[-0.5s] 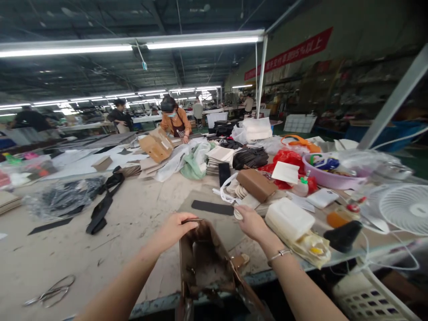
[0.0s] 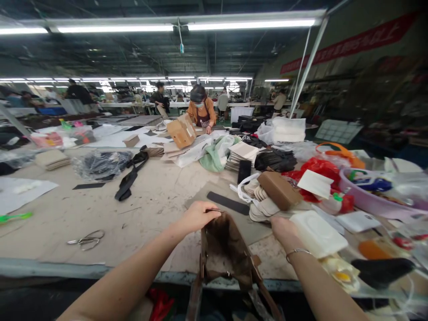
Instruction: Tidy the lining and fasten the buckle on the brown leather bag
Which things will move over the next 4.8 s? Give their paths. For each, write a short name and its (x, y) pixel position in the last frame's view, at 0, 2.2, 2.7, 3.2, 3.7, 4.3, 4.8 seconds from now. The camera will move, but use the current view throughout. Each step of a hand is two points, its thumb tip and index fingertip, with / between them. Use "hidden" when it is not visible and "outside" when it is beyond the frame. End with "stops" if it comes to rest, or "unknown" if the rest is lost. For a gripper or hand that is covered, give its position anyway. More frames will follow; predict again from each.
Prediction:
brown leather handbag: (225, 251) (245, 253) (245, 253) (245, 253) (250, 256) (232, 255) (240, 266)
grey-green cloth: (253, 228) hidden hidden (248, 192) (255, 213) (251, 213) (244, 219)
white plastic jug: (318, 235) (329, 220) (332, 217) (334, 212) (330, 241) stops
right hand: (272, 223)/(274, 225) (316, 229)/(331, 205) (321, 233)/(338, 215) (303, 211)/(318, 197) (254, 202)/(250, 199) (268, 202)/(265, 202) (246, 209)/(249, 212)

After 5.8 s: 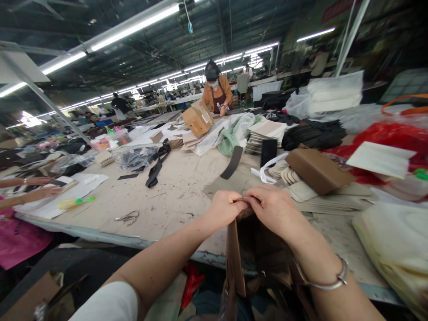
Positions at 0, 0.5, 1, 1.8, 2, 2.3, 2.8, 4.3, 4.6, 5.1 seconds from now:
brown leather handbag: (259, 250) (261, 248) (258, 249) (260, 247) (261, 245) (262, 246) (262, 247) (262, 235) (264, 238) (262, 248)
grey-green cloth: (249, 198) (261, 198) (250, 198) (259, 197) (261, 195) (272, 200) (261, 197) (254, 199) (258, 199) (279, 198)
left hand: (246, 204)/(239, 212) (250, 205)/(241, 215) (246, 204)/(242, 212) (248, 204)/(243, 212) (248, 203)/(242, 213) (248, 203)/(243, 213) stops
right hand: (249, 197)/(247, 202) (265, 194)/(264, 198) (253, 199)/(245, 201) (258, 197)/(253, 197) (263, 195)/(259, 196) (266, 192)/(262, 189) (259, 194)/(257, 197) (262, 202)/(257, 202) (263, 203)/(257, 201) (285, 189)/(279, 185)

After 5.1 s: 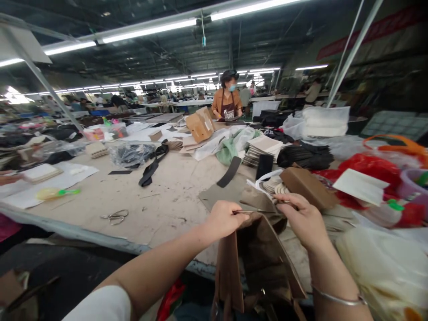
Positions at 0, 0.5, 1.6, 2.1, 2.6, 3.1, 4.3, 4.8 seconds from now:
grey-green cloth: (274, 212) (254, 212) (255, 211) (245, 209) (247, 203) (254, 210) stops
right hand: (281, 205)/(275, 200) (252, 211)/(248, 210) (255, 210)/(249, 211) (244, 210)/(240, 208) (257, 202)/(254, 207) (252, 208)/(250, 214) (253, 208)/(246, 204) (250, 208)/(245, 208)

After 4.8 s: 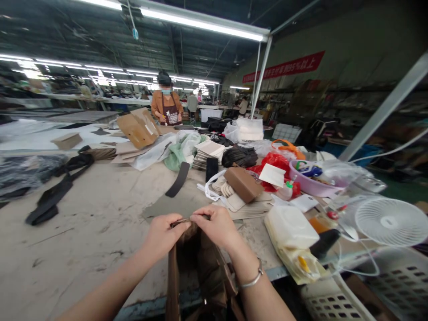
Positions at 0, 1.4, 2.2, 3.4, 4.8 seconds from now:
brown leather handbag: (201, 270) (197, 274) (198, 279) (193, 277) hidden
grey-green cloth: (199, 218) (206, 218) (197, 203) (221, 226) (222, 263)
left hand: (191, 223)/(184, 234) (174, 234)/(177, 219) (174, 241)/(180, 237) (175, 232)/(178, 222) unknown
right hand: (196, 217)/(192, 219) (196, 212)/(203, 230) (191, 219)/(186, 225) (225, 215)/(224, 212) (185, 286)/(190, 273)

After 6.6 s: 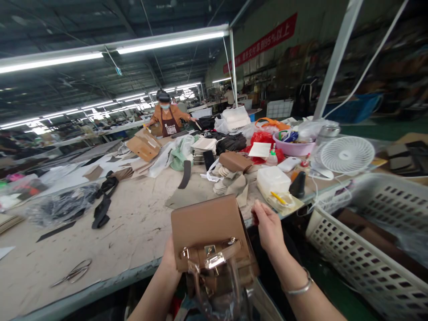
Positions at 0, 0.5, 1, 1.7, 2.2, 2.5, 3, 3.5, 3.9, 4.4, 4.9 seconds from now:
brown leather handbag: (211, 241) (203, 240) (195, 240) (179, 247) (180, 244) (179, 243) (176, 245) (179, 248) stops
grey-green cloth: (237, 192) (238, 188) (226, 189) (223, 202) (207, 210) (204, 212) (210, 216) (209, 216) (213, 216) (209, 218) (212, 221)
right hand: (256, 203)/(252, 215) (241, 205)/(244, 217) (226, 197)/(229, 208) (223, 205)/(222, 198) (190, 210)/(198, 219) (187, 215)/(197, 218) (198, 215)/(207, 221) (193, 220)/(204, 224) (200, 210)/(205, 217) (201, 218)/(207, 225) (199, 223)/(205, 227)

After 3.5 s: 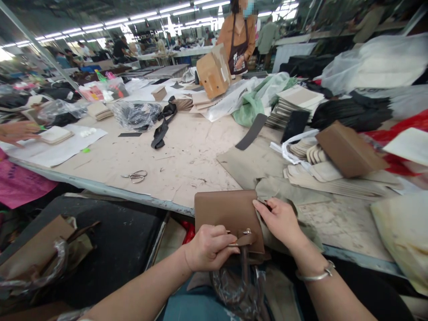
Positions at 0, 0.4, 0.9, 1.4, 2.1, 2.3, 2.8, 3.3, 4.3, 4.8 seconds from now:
brown leather handbag: (229, 225) (230, 226) (230, 227) (231, 228) (232, 227) (232, 227) (231, 227) (233, 217) stops
grey-green cloth: (284, 212) (285, 213) (285, 217) (285, 221) (287, 219) (290, 223) (286, 221) (306, 217) (297, 216) (299, 217)
left hand: (235, 250)/(236, 243) (234, 251)/(235, 245) (235, 252)/(236, 247) (237, 257)/(235, 252) (238, 250)/(236, 247) (238, 250)/(236, 247) (236, 249)/(235, 246) (226, 224)/(227, 224) (228, 228)/(229, 228) (229, 231)/(230, 230)
right hand: (256, 202)/(269, 215) (268, 194)/(268, 205) (272, 208)/(275, 220) (263, 211)/(266, 218) (274, 208)/(278, 218) (280, 204)/(289, 218) (266, 211)/(278, 223) (306, 197)/(305, 200) (263, 199)/(259, 205) (266, 200)/(261, 207)

